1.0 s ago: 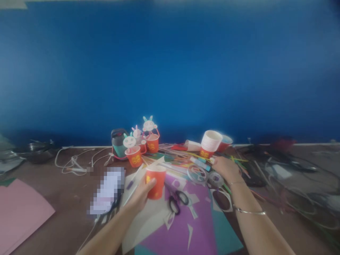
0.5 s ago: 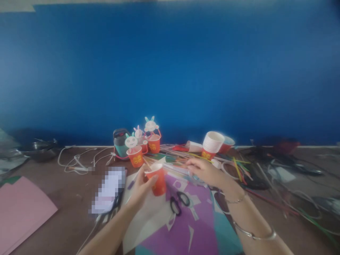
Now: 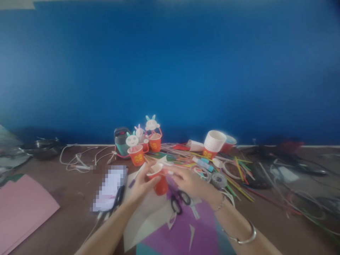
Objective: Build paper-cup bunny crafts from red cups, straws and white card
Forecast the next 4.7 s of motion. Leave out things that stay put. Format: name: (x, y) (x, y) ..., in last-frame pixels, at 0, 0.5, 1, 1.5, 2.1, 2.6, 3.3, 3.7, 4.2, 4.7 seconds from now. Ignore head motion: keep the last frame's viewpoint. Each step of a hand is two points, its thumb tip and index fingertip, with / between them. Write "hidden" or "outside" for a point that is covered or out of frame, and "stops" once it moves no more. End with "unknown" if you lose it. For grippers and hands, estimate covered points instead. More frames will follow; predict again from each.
red paper cup: (158, 178) (159, 178) (159, 178) (155, 174) (152, 171) (154, 171) (157, 168) (152, 169) (154, 170) (153, 171)
thin wooden stick: (171, 174) (170, 175) (170, 176) hidden hidden hidden (181, 206) (180, 200) (182, 204) (184, 207)
right hand: (174, 176)/(161, 166) (173, 177)/(160, 167) (174, 177)/(160, 172) (173, 187)/(160, 181) (166, 183)/(157, 179) (162, 177)/(163, 182) (164, 174)/(162, 182) (160, 180)/(162, 186) (163, 179)/(159, 188) (162, 181)/(158, 189)

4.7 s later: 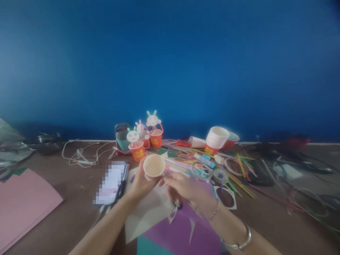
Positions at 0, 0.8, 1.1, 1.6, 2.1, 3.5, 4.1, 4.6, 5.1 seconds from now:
left hand: (161, 174)/(151, 157) (160, 174)/(150, 159) (160, 174)/(149, 159) (160, 174)/(151, 160) (160, 175)/(153, 160) (148, 164)/(153, 160) (148, 164)/(154, 161) stops

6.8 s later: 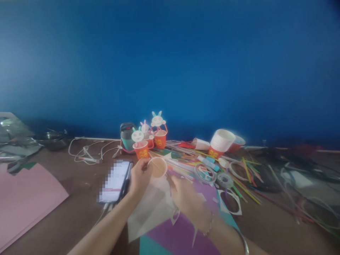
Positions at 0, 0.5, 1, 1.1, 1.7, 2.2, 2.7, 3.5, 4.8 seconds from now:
red paper cup: (158, 169) (158, 171) (158, 171) (159, 170) (158, 170) (154, 166) (156, 169) (162, 174) (164, 175)
black-handled scissors: hidden (181, 202) (181, 202) (181, 202) (181, 202) (181, 202) (181, 202) (175, 186) (174, 191)
left hand: (151, 165)/(153, 163) (151, 165)/(153, 164) (151, 165)/(153, 165) (152, 166)/(153, 165) (153, 163)/(153, 162) (147, 160)/(147, 160) (149, 163)/(149, 161) (155, 168)/(157, 167) (159, 170)/(160, 170)
right hand: (170, 180)/(167, 185) (167, 182)/(166, 188) (168, 180)/(165, 188) (171, 182)/(166, 188) (166, 183)/(164, 190) (177, 197)/(176, 208) (184, 179)/(183, 183) (177, 182)/(173, 176) (177, 186)/(172, 179)

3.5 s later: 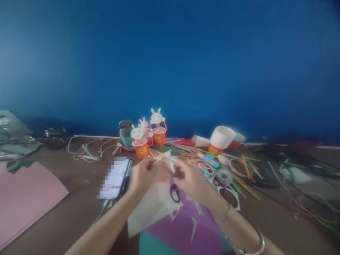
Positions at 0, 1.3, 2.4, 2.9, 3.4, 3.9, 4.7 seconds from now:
red paper cup: (161, 171) (163, 172) (157, 165) (163, 169) (172, 176) (161, 165) (157, 165)
thin wooden stick: hidden hidden (209, 207) hidden hidden hidden (170, 171)
black-handled scissors: (174, 183) (173, 188) (187, 193) (188, 190) (188, 187) (188, 187) hidden
left hand: (155, 165)/(156, 164) (159, 167)/(159, 167) (151, 162)/(154, 159) (157, 165)/(159, 164) (169, 187)/(173, 166) (162, 163)/(161, 154) (158, 164)/(153, 160)
right hand: (176, 179)/(172, 173) (176, 183)/(172, 176) (185, 185)/(181, 184) (168, 169)/(170, 161) (177, 166)/(170, 166) (198, 174)/(196, 172) (174, 175)/(170, 174)

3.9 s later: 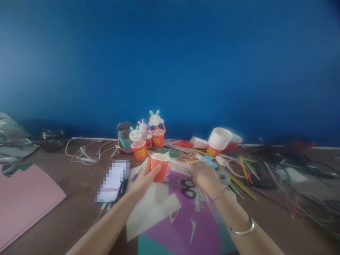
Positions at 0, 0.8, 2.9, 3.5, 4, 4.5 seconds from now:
thin wooden stick: hidden (168, 173) (190, 204) (187, 208) (191, 205) (191, 206)
left hand: (160, 164)/(160, 156) (157, 165)/(151, 161) (160, 173)/(168, 167) stops
right hand: (197, 175)/(194, 173) (172, 176)/(168, 175) (167, 174)/(167, 183) (166, 173)/(167, 185) (166, 172)/(167, 186) (168, 174)/(169, 187)

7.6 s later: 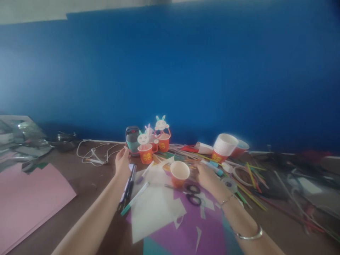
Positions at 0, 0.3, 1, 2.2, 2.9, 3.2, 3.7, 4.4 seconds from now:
left hand: (130, 147)/(128, 149) (133, 145)/(132, 147) (141, 145)/(141, 145) (141, 143)/(143, 144) (146, 143)/(147, 139) (146, 142)/(144, 133) (150, 142)/(153, 141) (147, 140)/(149, 139)
right hand: (196, 169)/(191, 168) (184, 154)/(180, 154) (155, 142)/(152, 142) (153, 142)/(150, 142) (156, 142)/(152, 137) (157, 142)/(153, 137) (159, 141)/(156, 137) (156, 146)/(156, 149)

